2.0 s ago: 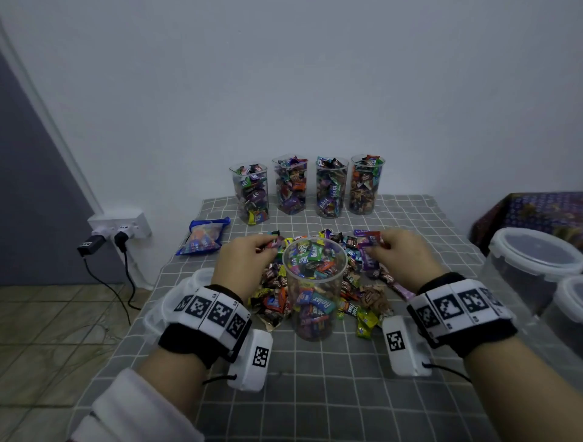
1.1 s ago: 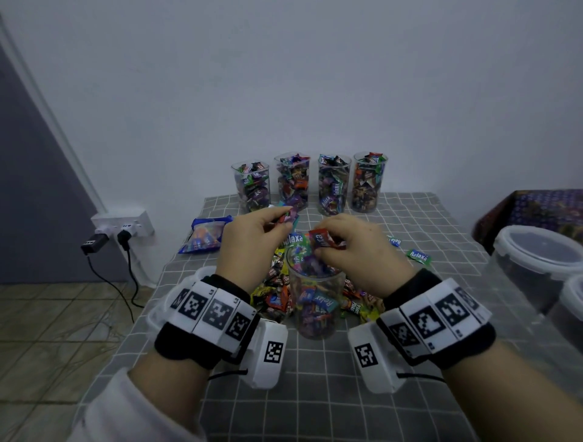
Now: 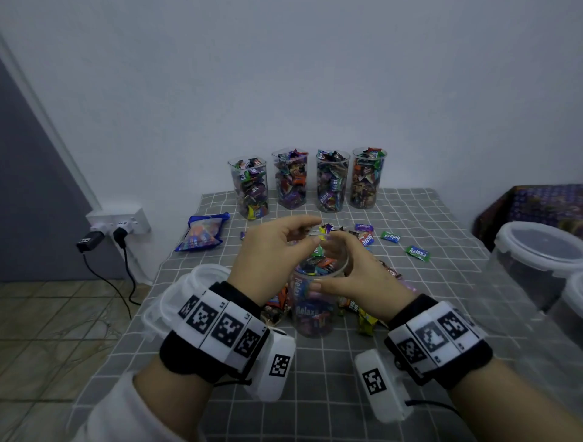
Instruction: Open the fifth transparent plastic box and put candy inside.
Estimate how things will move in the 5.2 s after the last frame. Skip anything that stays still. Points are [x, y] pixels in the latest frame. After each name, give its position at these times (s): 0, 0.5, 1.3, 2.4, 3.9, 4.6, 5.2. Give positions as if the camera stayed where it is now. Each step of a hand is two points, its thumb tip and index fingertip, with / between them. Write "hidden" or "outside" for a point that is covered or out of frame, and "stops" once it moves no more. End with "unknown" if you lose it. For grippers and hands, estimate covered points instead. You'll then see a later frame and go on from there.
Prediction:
handful of orange and dark candies: hidden hidden hidden [275, 265] [269, 230] [309, 219] [309, 238]
left hand: [318, 234]/[322, 216] [264, 210]/[271, 204] [281, 312]/[287, 274] [279, 270]/[280, 271] [276, 235]/[285, 230] [309, 217]/[319, 206] [318, 240]/[327, 219]
right hand: [306, 285]/[324, 232] [316, 299]/[326, 236] [361, 323]/[357, 261] [363, 272]/[356, 271] [311, 243]/[314, 217] [306, 290]/[323, 243] [305, 290]/[321, 239]

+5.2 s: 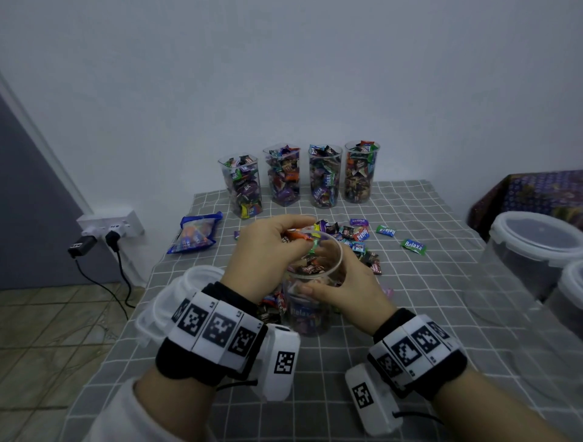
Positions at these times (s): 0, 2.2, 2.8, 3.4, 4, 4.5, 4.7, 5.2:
pile of colorful wrapped candies: [317, 266] [309, 252] [311, 257] [310, 269] stops
handful of orange and dark candies: [300, 237] [313, 266] [313, 266] [313, 266] hidden hidden hidden hidden
handful of candies with red-blue wrapper: hidden hidden hidden [287, 222] [284, 220] [281, 217] [288, 211] [310, 249]
handful of dark wrapped candies: hidden hidden hidden [334, 212] [303, 240] [304, 263] [304, 263] hidden
left hand: [310, 239]/[318, 217] [279, 262]/[280, 256] [290, 242]/[286, 248] [276, 223]/[277, 227] [273, 226]/[276, 229] [269, 221]/[273, 224] [276, 215]/[280, 218] [302, 223]/[306, 224]
right hand: [298, 290]/[313, 237] [324, 263]/[323, 260] [332, 245]/[333, 244] [342, 219]/[340, 218] [304, 241]/[300, 234] [300, 251]/[318, 210] [296, 277]/[320, 219] [298, 285]/[316, 231]

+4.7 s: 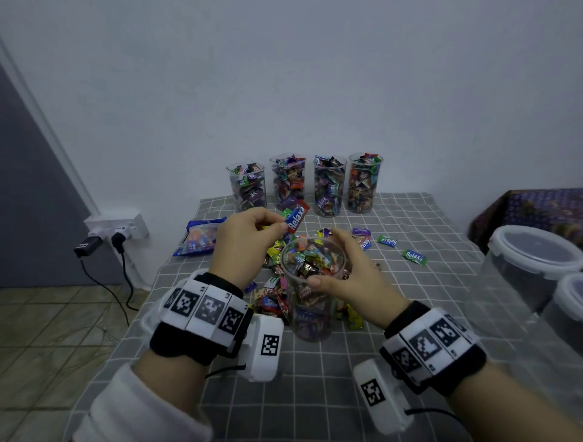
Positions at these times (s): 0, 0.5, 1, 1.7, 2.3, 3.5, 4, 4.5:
handful of candies with red-blue wrapper: [294, 218] [314, 255] [310, 272] [310, 272] [310, 272] [310, 272] [310, 272] hidden
handful of red and brown candies: hidden hidden hidden hidden hidden [271, 274] [273, 261] [273, 239]
handful of yellow and brown candies: hidden hidden hidden hidden hidden [363, 275] [362, 227] [314, 240]
left hand: [283, 221]/[288, 224] [309, 229]/[312, 230] [306, 212]/[313, 213] [276, 333]/[272, 344] [279, 303]/[281, 275] [274, 281]/[261, 287] [276, 256]/[262, 270] [275, 239]/[270, 250]
right hand: [302, 280]/[325, 226] [302, 289]/[321, 238] [303, 290]/[320, 235] [409, 338]/[415, 339] [355, 298]/[358, 266] [372, 275]/[362, 276] [371, 227]/[362, 231] [324, 236]/[309, 237]

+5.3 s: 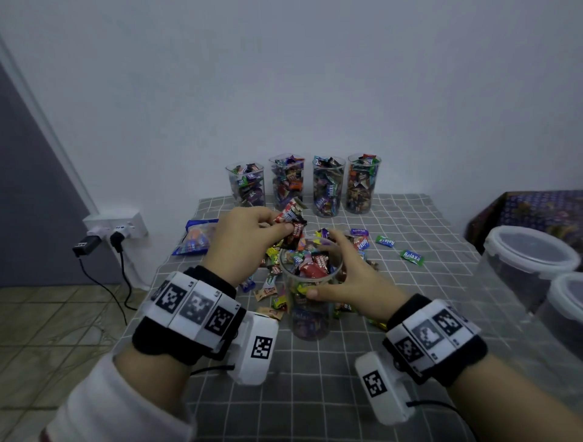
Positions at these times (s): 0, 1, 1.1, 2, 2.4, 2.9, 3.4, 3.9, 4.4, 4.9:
handful of red and brown candies: [291, 221] [323, 266] [322, 265] [311, 261] stops
handful of pink, yellow and red candies: hidden hidden hidden hidden hidden hidden hidden [275, 273] [271, 251] [269, 238]
handful of yellow wrapped candies: hidden hidden hidden hidden hidden hidden hidden [342, 294] [350, 289] [350, 230]
left hand: [293, 223]/[292, 231] [330, 263]/[332, 263] [326, 262]/[333, 260] [275, 316]/[270, 319] [281, 289]/[282, 273] [280, 292]/[280, 290] [279, 284]/[280, 290] [280, 274]/[282, 276] [271, 251]/[275, 248] [263, 234]/[269, 230]
right hand: [299, 294]/[321, 227] [307, 292]/[316, 244] [307, 292]/[316, 242] [385, 330]/[391, 332] [346, 291]/[348, 274] [343, 302]/[333, 278] [347, 286]/[340, 284] [336, 307]/[330, 284] [350, 284]/[353, 289] [350, 219]/[351, 223]

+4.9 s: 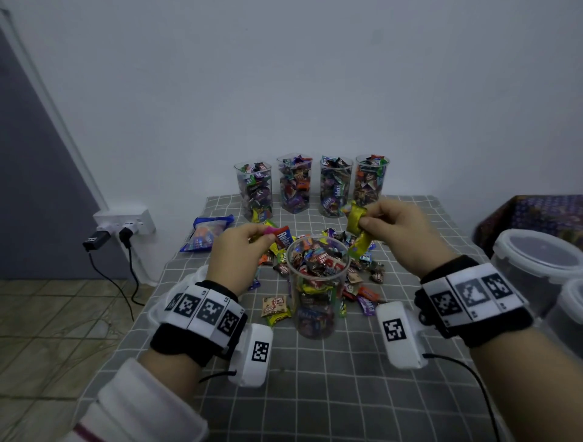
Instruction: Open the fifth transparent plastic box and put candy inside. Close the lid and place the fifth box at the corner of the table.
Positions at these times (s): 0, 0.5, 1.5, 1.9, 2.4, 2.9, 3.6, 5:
open clear plastic jar of candy: [316, 287] [316, 287] [317, 288] [318, 288] [317, 288] [317, 287] [316, 283] [302, 197]
handful of pink, yellow and red candies: [277, 236] [278, 232] [317, 256] [328, 259] [323, 256] [321, 254] [321, 254] hidden
handful of yellow wrapped candies: [358, 230] [315, 257] hidden hidden hidden hidden hidden hidden
left hand: [271, 232]/[277, 228] [273, 229]/[280, 223] [306, 223]/[314, 213] [327, 237]/[336, 235] [316, 229]/[321, 229] [330, 265]/[299, 225] [335, 282]/[313, 235] [320, 174]/[277, 149]
right hand: [359, 219]/[359, 223] [315, 240]/[312, 236] [318, 287]/[325, 246] [319, 287]/[325, 247] [322, 288]/[323, 245] [347, 282]/[356, 271] [353, 306]/[372, 278] [354, 307]/[376, 274]

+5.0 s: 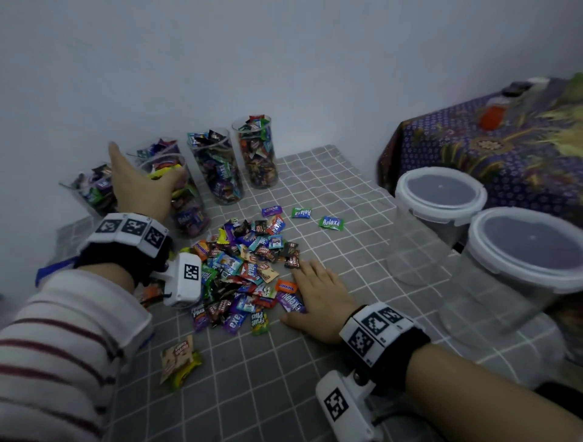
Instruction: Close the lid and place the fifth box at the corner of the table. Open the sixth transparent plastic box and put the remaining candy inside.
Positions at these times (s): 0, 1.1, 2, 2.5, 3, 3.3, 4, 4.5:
empty clear jar with white lid: [430, 225] [430, 229] [259, 284] [210, 354] [207, 356] [207, 362] [205, 360] [215, 368]
left hand: [181, 162]/[107, 142] [465, 244]/[406, 189] [278, 313]/[251, 227] [222, 400]/[197, 302] [142, 356]/[144, 315] [142, 317]/[157, 342] [148, 313]/[147, 347] [159, 347]/[172, 384]
right hand: [276, 313]/[291, 260] [344, 365]/[347, 299] [333, 368]/[342, 297] [326, 374]/[333, 298] [290, 304]/[288, 276] [203, 272]/[203, 265] [208, 278]/[183, 261] [232, 262]/[227, 276]

